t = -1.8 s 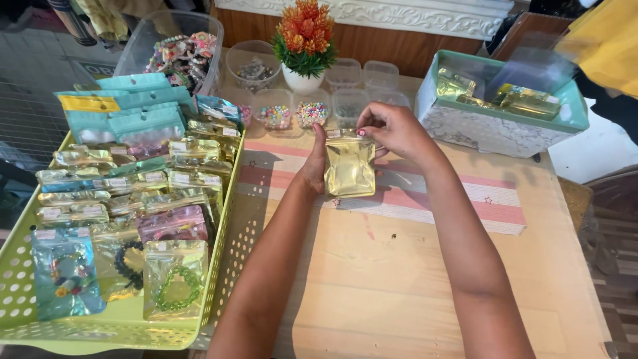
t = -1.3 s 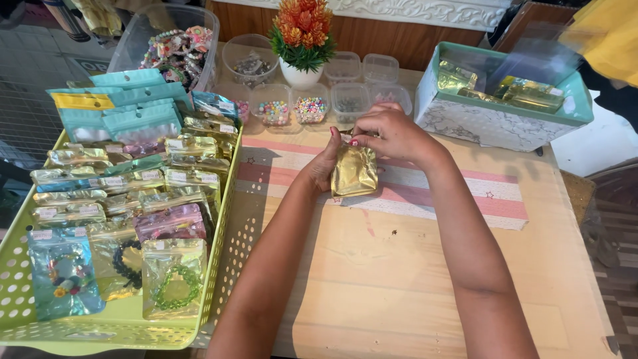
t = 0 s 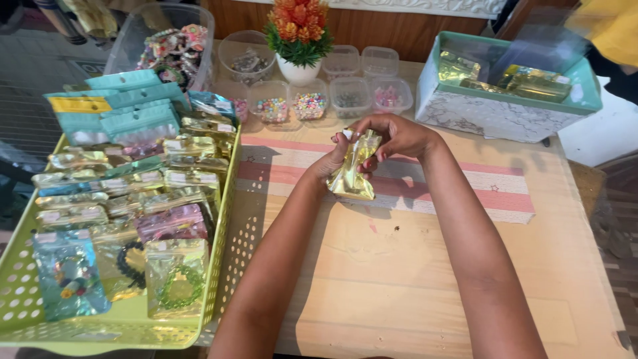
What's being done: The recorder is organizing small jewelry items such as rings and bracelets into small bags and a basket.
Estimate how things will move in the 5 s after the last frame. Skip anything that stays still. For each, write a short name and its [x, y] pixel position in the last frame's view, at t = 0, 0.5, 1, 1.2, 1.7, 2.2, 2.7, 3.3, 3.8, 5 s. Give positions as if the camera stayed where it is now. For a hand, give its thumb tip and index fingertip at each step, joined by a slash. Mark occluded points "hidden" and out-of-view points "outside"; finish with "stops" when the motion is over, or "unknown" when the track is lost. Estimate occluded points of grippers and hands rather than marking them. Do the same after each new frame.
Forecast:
gold zip pouch: [354, 167] [363, 162] [365, 150] [371, 149] [368, 167] [365, 174] [366, 176] [368, 173] [362, 177] [356, 175]
pale pink bead bracelet: hidden hidden hidden hidden hidden hidden hidden [334, 47] [374, 146] [365, 171]
left hand: [334, 133]/[375, 156] [345, 136]/[382, 149] [336, 124]/[364, 120] [311, 81]/[330, 98] outside [197, 53]/[191, 47] [175, 32]/[172, 24] [308, 46]/[312, 32] [359, 134]/[370, 134] [373, 150]/[386, 139]
right hand: [376, 158]/[356, 138] [392, 147]/[367, 132] [389, 130]/[371, 111] [396, 128]/[380, 106] [386, 149]/[364, 127] [376, 164]/[339, 135] [377, 168]/[339, 139] [389, 171]/[341, 132] [378, 180]/[339, 140] [370, 165]/[348, 138]

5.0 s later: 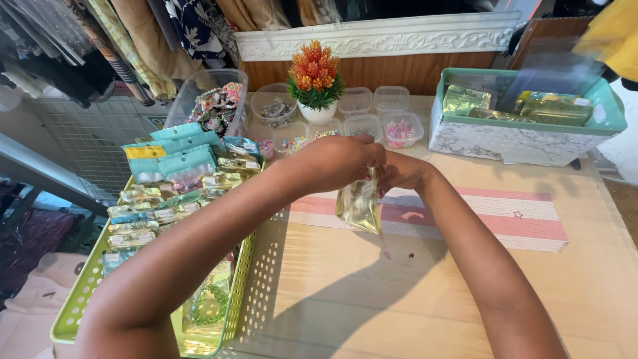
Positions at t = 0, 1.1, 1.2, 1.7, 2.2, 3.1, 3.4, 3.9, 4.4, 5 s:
gold zip pouch: [360, 202] [369, 126] [368, 126] [359, 139] [356, 148] [362, 159] [372, 149] [389, 133] [375, 156] [270, 171]
pale pink bead bracelet: [360, 197] [367, 138] [366, 139] [359, 150] [357, 158] [362, 165] [373, 154] [391, 138] [375, 162] [270, 182]
left hand: [366, 178]/[378, 168] [365, 145]/[366, 141] [362, 139]/[365, 136] [357, 140]/[348, 121] [353, 136]/[350, 129] [352, 141]/[350, 138] [362, 135]/[360, 134] [380, 111]/[376, 106] [368, 136]/[363, 136] [380, 137]/[388, 135]
right hand: [377, 192]/[356, 169] [374, 130]/[370, 118] [372, 130]/[369, 119] [366, 137]/[365, 119] [361, 141]/[359, 130] [365, 131]/[371, 136] [383, 119]/[377, 123] [402, 101]/[406, 104] [384, 136]/[385, 131] [302, 145]/[305, 142]

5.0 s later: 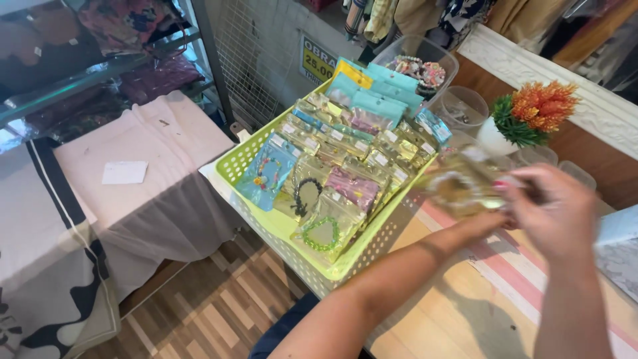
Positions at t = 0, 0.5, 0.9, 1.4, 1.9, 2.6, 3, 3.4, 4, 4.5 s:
gold zip pouch: [461, 183] [295, 207] [298, 200] stops
pale pink bead bracelet: [454, 191] [293, 209] stops
gold zip pouch with central price sticker: hidden hidden hidden hidden hidden hidden outside [509, 254] [526, 232] [497, 243]
left hand: [517, 212]/[525, 214] [529, 219]/[532, 221] [523, 218]/[528, 218] [508, 218]/[513, 218] [507, 213]/[511, 214] [506, 212]/[510, 213] [507, 210]/[511, 212] [513, 207]/[542, 251] [519, 221]/[550, 241] [492, 193]/[531, 229]
right hand: [505, 183]/[509, 182] [319, 200]/[318, 186] [366, 191]/[358, 164] [635, 228]/outside outside outside outside [528, 236]/[517, 229] [543, 226]/[547, 209] [517, 235]/[524, 209]

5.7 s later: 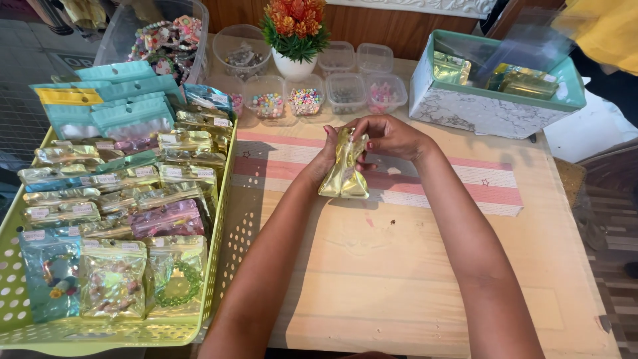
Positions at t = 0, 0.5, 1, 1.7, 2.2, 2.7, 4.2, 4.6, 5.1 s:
gold zip pouch with central price sticker: [346, 166] [341, 146] [343, 139] [346, 140] [346, 141] [346, 144] [346, 134] [355, 129] [356, 124]
left hand: [318, 125]/[366, 130] [308, 120]/[348, 116] [323, 112]/[340, 105] [291, 6]/[289, 7] [187, 38]/[180, 37] outside [350, 118]/[349, 108] [359, 106]/[362, 99] [354, 137]/[345, 120]
right hand: [364, 145]/[355, 141] [357, 132]/[343, 111] [355, 128]/[337, 132] [349, 139]/[339, 125] [351, 137]/[338, 126] [350, 140]/[339, 127] [352, 144]/[345, 126] [356, 123]/[353, 116] [364, 114]/[356, 111]

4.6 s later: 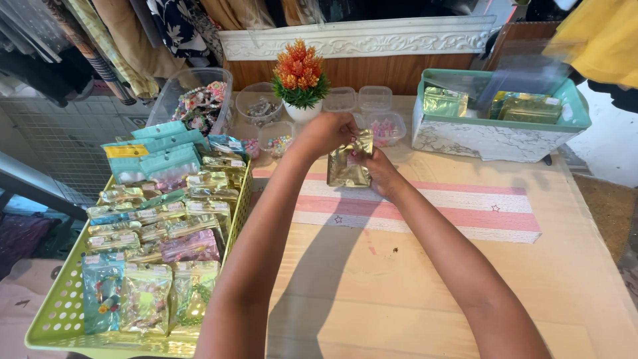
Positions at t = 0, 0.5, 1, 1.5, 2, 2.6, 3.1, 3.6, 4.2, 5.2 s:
gold zip pouch with central price sticker: [350, 160] [351, 155] [343, 147] [341, 152] [337, 144] [330, 163] [341, 169] [339, 169] [295, 167] [185, 309]
left hand: [350, 139]/[352, 133] [350, 167]/[342, 152] [349, 166]/[343, 152] [341, 158]/[339, 150] [342, 159]/[336, 146] [322, 144]/[325, 142] [341, 152]/[339, 151] [339, 148]/[342, 142] [333, 149]/[335, 137] [343, 141]/[355, 141]
right hand: [351, 154]/[349, 148] [356, 146]/[351, 144] [350, 155]/[349, 145] [349, 154]/[345, 153] [343, 162]/[343, 152] [339, 175]/[339, 167] [348, 150]/[349, 152] [351, 146]/[354, 153] [332, 144]/[335, 138] [199, 282]/[189, 243]

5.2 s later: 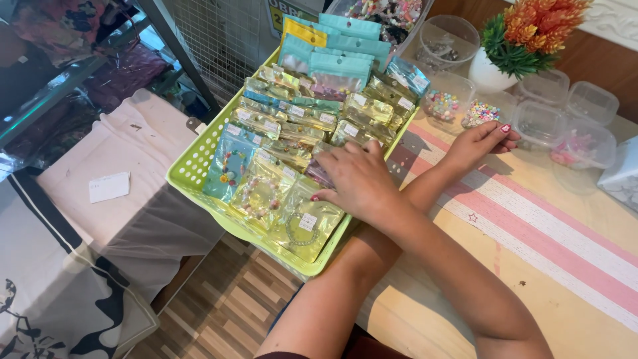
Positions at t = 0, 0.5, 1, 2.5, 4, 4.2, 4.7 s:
left hand: [503, 129]/[515, 136] [492, 132]/[502, 136] [493, 130]/[502, 138] [494, 129]/[501, 138] [505, 149]/[503, 133] [501, 150]/[502, 138] [492, 114]/[537, 152]
right hand: [314, 197]/[321, 156] [378, 182]/[383, 151] outside outside [526, 144]/[533, 128] [517, 145]/[529, 136] [515, 141]/[528, 139]

